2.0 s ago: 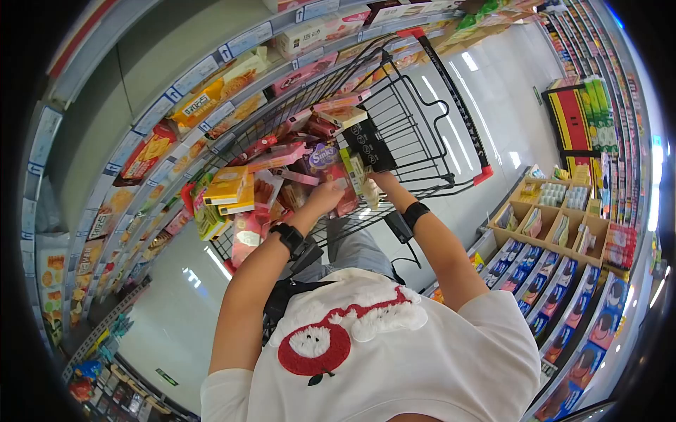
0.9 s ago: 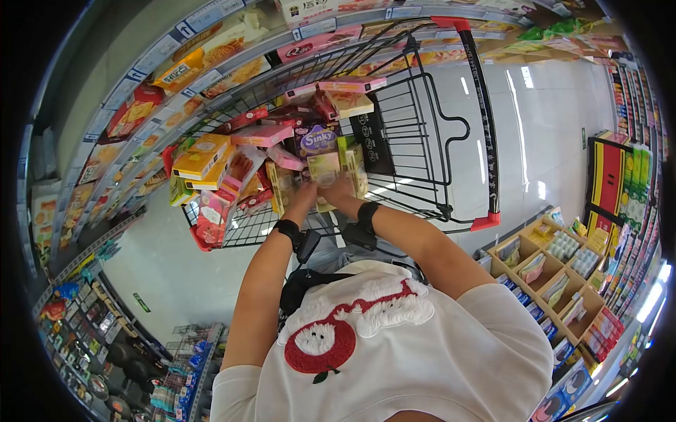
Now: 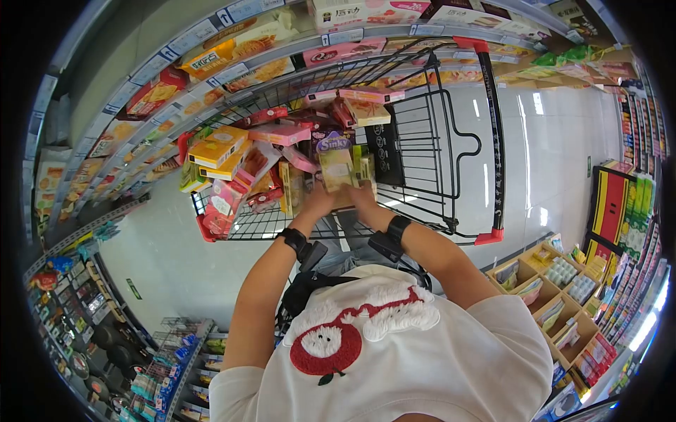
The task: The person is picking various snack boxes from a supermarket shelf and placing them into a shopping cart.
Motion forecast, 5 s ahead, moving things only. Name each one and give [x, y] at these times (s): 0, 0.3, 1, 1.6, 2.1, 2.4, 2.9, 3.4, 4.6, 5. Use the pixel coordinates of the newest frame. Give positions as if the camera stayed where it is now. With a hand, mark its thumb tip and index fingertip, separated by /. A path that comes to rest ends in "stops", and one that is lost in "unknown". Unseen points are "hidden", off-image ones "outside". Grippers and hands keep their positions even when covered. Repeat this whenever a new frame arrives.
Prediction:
pale yellow snack box: [337, 170] [334, 152] [330, 100] hidden hidden hidden hidden hidden hidden hidden
red snack box with white barcode panel: hidden [335, 183] [329, 119] [334, 109] stops
bunch of green and yellow snack boxes: [363, 167] [363, 167] [363, 167] [364, 174] [365, 172] [368, 169] [364, 157] [307, 151] [283, 108] [283, 108]
left hand: [336, 194]/[321, 184] [328, 165]/[323, 160] [312, 97]/[325, 110] [331, 183]/[331, 190] [360, 166]/[363, 173] [365, 168]/[366, 176] [352, 168]/[342, 156] [292, 154]/[305, 155] [314, 180]/[317, 186] [318, 181]/[320, 185]
right hand: [344, 186]/[353, 183] [344, 161]/[350, 156] [333, 114]/[329, 100] [361, 171]/[375, 167] [359, 175]/[373, 170] [362, 172]/[373, 173] [357, 168]/[367, 156] [318, 142]/[310, 138] [358, 170]/[354, 173] [343, 181]/[346, 181]

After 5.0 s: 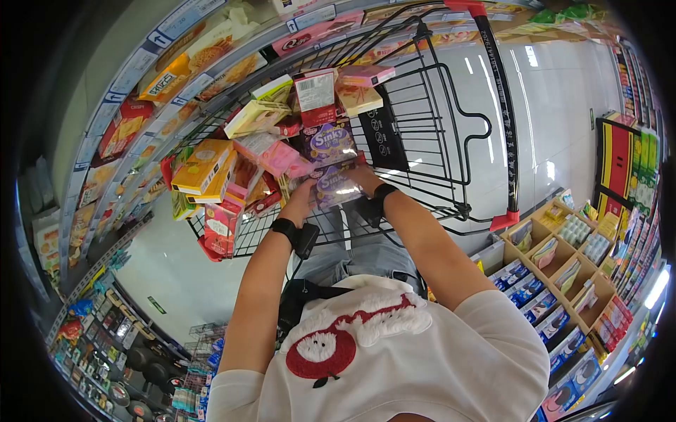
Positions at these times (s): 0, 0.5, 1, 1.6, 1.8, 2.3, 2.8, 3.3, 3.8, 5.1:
stack of purple Sinky boxes: [336, 186] [336, 184] [336, 185] [338, 192] [342, 192] [353, 199] [238, 235] [201, 244] [212, 247] [211, 242]
left hand: [315, 179]/[318, 182] [318, 181]/[319, 181] [321, 186]/[325, 185] [328, 185]/[327, 187] [330, 187]/[331, 188] [322, 215]/[322, 190] [212, 260]/[206, 222] [188, 276]/[171, 237] [196, 269]/[190, 245] [320, 197]/[308, 184]
right hand: [342, 173]/[346, 171] [346, 180]/[359, 166] [340, 181]/[350, 169] [346, 181]/[343, 176] [349, 183]/[346, 180] [370, 190]/[375, 175] [245, 228]/[237, 220] [195, 242]/[199, 222] [209, 243]/[219, 218] [366, 188]/[360, 179]

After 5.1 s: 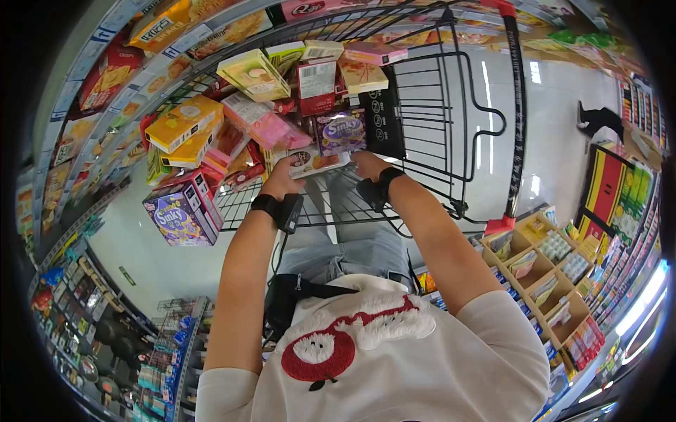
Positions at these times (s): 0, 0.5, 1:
left hand: [307, 175]/[294, 160] [313, 174]/[300, 159] [302, 153]/[309, 156]
right hand: [356, 172]/[351, 161] [340, 157]/[339, 159] [342, 170]/[342, 158]

